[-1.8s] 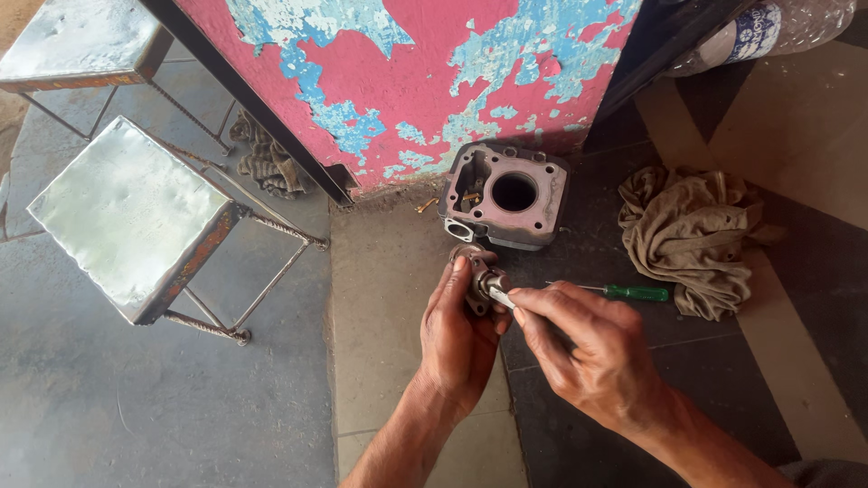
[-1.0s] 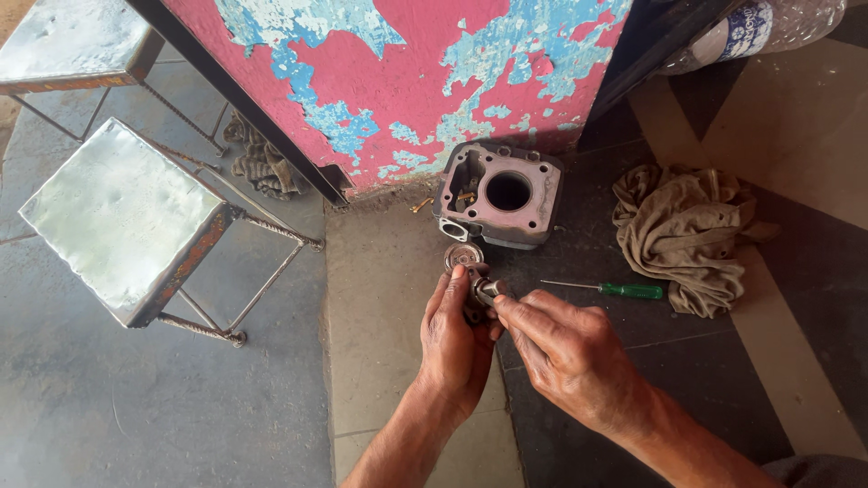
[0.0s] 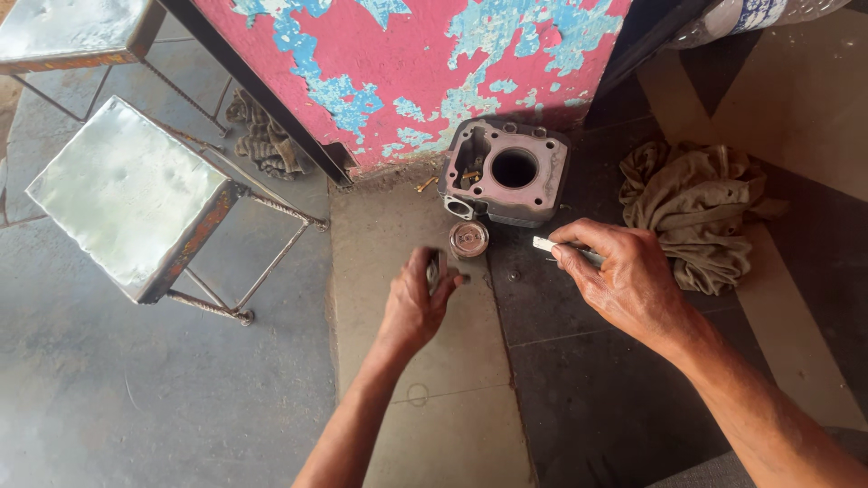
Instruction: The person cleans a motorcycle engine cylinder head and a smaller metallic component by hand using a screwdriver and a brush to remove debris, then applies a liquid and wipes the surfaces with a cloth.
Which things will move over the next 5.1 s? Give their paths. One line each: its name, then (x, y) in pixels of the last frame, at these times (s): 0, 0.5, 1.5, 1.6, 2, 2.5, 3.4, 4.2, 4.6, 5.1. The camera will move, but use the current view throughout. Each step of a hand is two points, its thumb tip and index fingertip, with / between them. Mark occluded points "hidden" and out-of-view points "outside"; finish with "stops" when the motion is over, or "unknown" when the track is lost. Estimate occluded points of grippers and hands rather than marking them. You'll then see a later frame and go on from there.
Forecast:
small metal chain tensioner: (434, 270) (414, 247) (421, 268) (411, 272) (449, 280) (476, 279) (482, 308) (467, 256) (465, 244) (462, 242)
flat metal scraper blade: (555, 248) (563, 302) (570, 337) stops
green-handled screwdriver: (611, 269) (611, 269) (593, 322) (592, 316) (603, 289) (557, 337) (558, 332) (560, 302) (544, 286) (539, 286)
left hand: (460, 271)/(437, 252) (437, 244)/(422, 240) (436, 281)/(429, 252) (416, 271)/(426, 248) (475, 301)/(443, 255) (480, 301)/(483, 251) (479, 331)/(499, 288) (473, 265)/(480, 249) (475, 252)/(480, 235) (472, 250)/(480, 232)
right hand: (554, 253)/(552, 243) (566, 310)/(558, 302) (587, 320)/(599, 294) (576, 321)/(587, 298) (613, 288)/(623, 281) (569, 329)/(563, 309) (569, 341)/(559, 309) (570, 287)/(553, 299) (542, 282)/(533, 278) (538, 272)/(529, 300)

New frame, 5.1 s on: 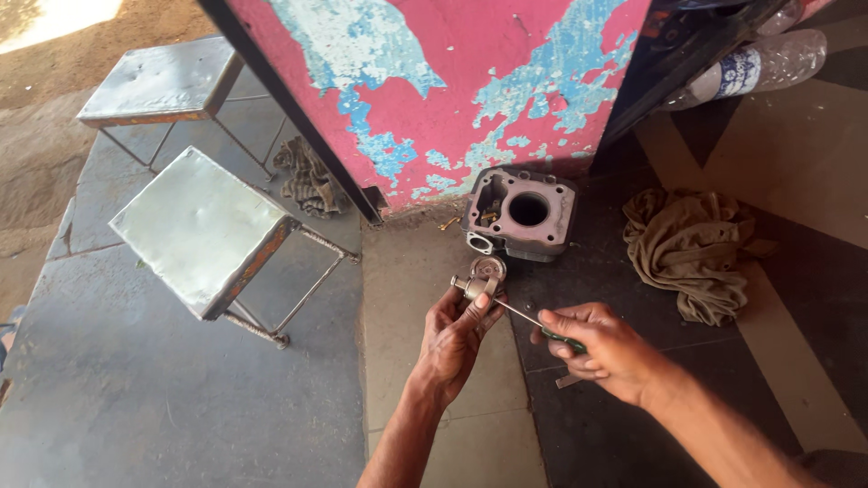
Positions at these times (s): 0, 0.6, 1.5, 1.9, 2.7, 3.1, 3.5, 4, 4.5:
small metal chain tensioner: (476, 287) (484, 283) (488, 274) stops
green-handled screwdriver: (545, 329) (546, 333) (545, 320) (547, 313) (541, 313) (541, 318) (535, 314) (539, 312) (545, 311)
left hand: (486, 295)/(492, 279) (488, 294)/(473, 265) (494, 281)/(481, 259) (495, 277)/(482, 257) (489, 273)/(476, 251) (487, 275)/(477, 254) (490, 277)/(478, 257) (486, 276)/(474, 255) (480, 276)/(460, 260)
right hand: (544, 317)/(536, 343) (548, 319)/(537, 342) (543, 318)/(541, 333) (542, 311)/(546, 322) (526, 319)/(536, 316) (538, 307)/(535, 332) (533, 315)/(533, 331) (529, 315)/(532, 329) (537, 317)/(541, 324)

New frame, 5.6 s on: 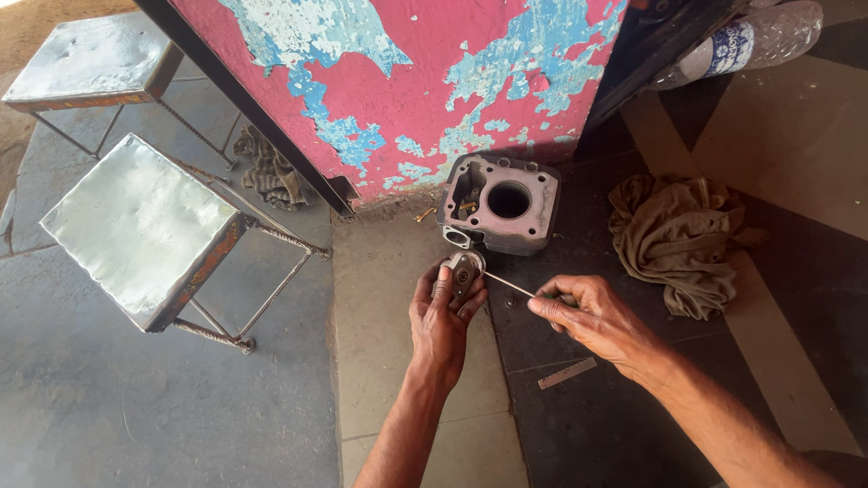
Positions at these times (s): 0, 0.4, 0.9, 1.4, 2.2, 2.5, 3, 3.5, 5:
small metal chain tensioner: (462, 275) (462, 275) (465, 271) (475, 278) (492, 273) (488, 271) (469, 279) (462, 285) (480, 331)
green-handled screwdriver: (540, 298) (546, 294) (552, 298) (557, 295) (556, 298) (555, 296) (535, 284) (558, 289) (578, 290)
left hand: (442, 270)/(452, 260) (436, 269)/(463, 265) (437, 264)/(467, 263) (442, 267)/(473, 258) (454, 259)/(496, 258) (452, 259)/(491, 259) (447, 270)/(464, 256) (491, 293)/(465, 268) (501, 344)/(477, 316)
right hand: (530, 304)/(534, 315) (538, 296)/(542, 310) (541, 301)/(550, 309) (543, 298)/(553, 305) (540, 298)/(549, 309) (541, 300)/(548, 311) (535, 299)/(528, 291) (549, 301)/(550, 301) (540, 310)/(537, 285)

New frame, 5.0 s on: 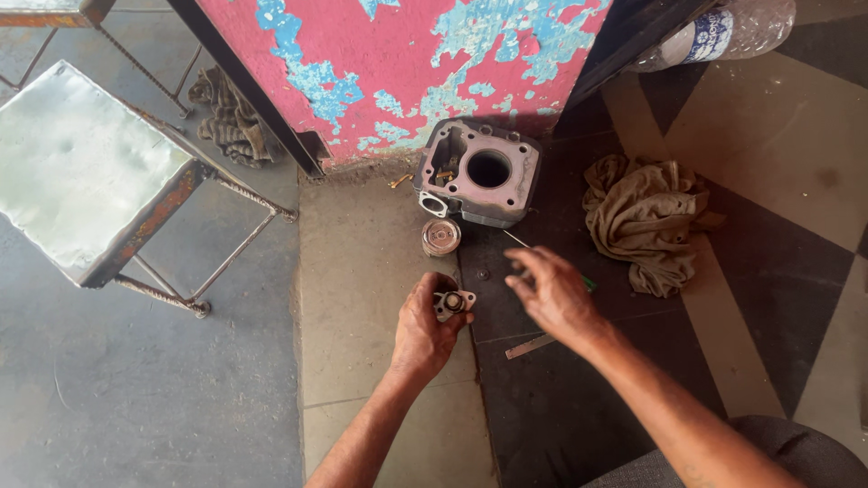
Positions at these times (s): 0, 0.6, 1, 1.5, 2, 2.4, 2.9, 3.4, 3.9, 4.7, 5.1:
small metal chain tensioner: (453, 302) (455, 288) (466, 285) (465, 283) stops
left hand: (473, 315)/(450, 287) (462, 277)/(461, 272) (443, 270)/(466, 276) (449, 268)/(466, 276) (452, 267)/(466, 275) (457, 270)/(466, 267) (458, 269)/(468, 268) (456, 269)/(466, 267) stops
right hand: (511, 283)/(510, 258) (508, 274)/(495, 268) (482, 287)/(472, 268) (481, 295)/(476, 273) (483, 296)/(478, 275) (485, 290)/(483, 273) (484, 281)/(491, 275) (482, 286)/(488, 284) (488, 294)/(489, 278) (489, 285)/(490, 279) (487, 286)/(489, 280)

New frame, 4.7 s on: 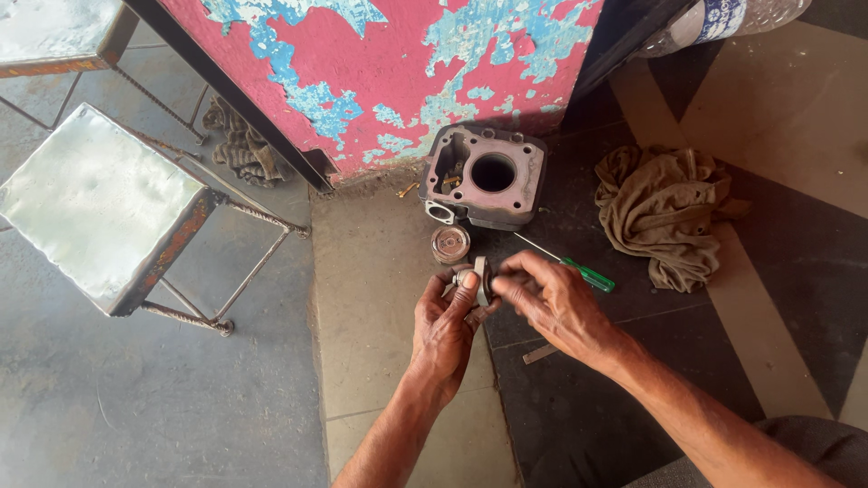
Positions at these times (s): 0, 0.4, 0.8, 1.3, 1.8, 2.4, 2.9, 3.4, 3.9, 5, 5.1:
small metal chain tensioner: (477, 282) (477, 281) (475, 280) (476, 283) (479, 282) (482, 276) (492, 278) (488, 275) (507, 285) (506, 289) (495, 280)
left hand: (470, 274)/(474, 266) (468, 275)/(473, 267) (466, 273)/(473, 270) (467, 276)/(474, 270) (469, 275)/(479, 271) (478, 273)/(481, 258) (509, 293)/(496, 257) (492, 277)/(493, 260) (517, 299)/(501, 264) (512, 304)/(505, 266) (501, 285)/(495, 264)
right hand: (500, 288)/(502, 282) (498, 290)/(500, 284) (497, 292)/(500, 285) (499, 293)/(499, 284) (496, 291)/(495, 280) (500, 288)/(493, 268) (519, 268)/(518, 295) (509, 273)/(516, 278) (520, 269)/(506, 299) (518, 270)/(520, 308) (516, 263)/(522, 304)

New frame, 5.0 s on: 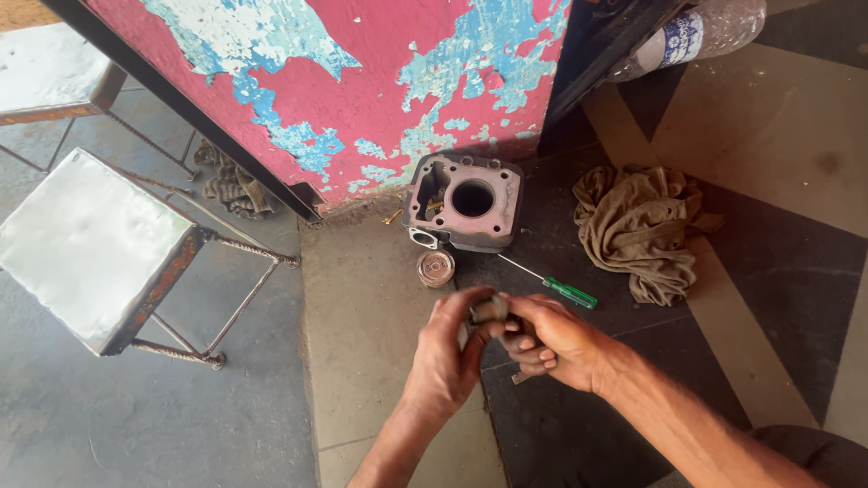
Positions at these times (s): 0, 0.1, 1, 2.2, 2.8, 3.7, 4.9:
small metal chain tensioner: (488, 310) (477, 302) (472, 300) (586, 254) (582, 263) stops
flat metal scraper blade: (523, 375) (523, 375) (523, 375) (523, 375) (514, 412) hidden hidden
engine cylinder block: (465, 202) (465, 202) (465, 202) (465, 202) (465, 202) (460, 208) (485, 289)
round metal piston: (435, 267) (435, 267) (435, 267) (435, 267) (435, 267) (432, 272) (406, 300)
left hand: (496, 325)/(488, 288) (484, 306)/(479, 286) (486, 308)/(471, 286) (463, 321)/(474, 304) (445, 319)/(446, 315) (411, 322)/(418, 279) (416, 312)/(384, 275)
right hand: (502, 291)/(505, 329) (499, 285)/(507, 325) (495, 297)/(487, 301) (584, 251)/(613, 236) (536, 390)/(542, 386) (464, 270)/(474, 222) (497, 356)/(497, 300)

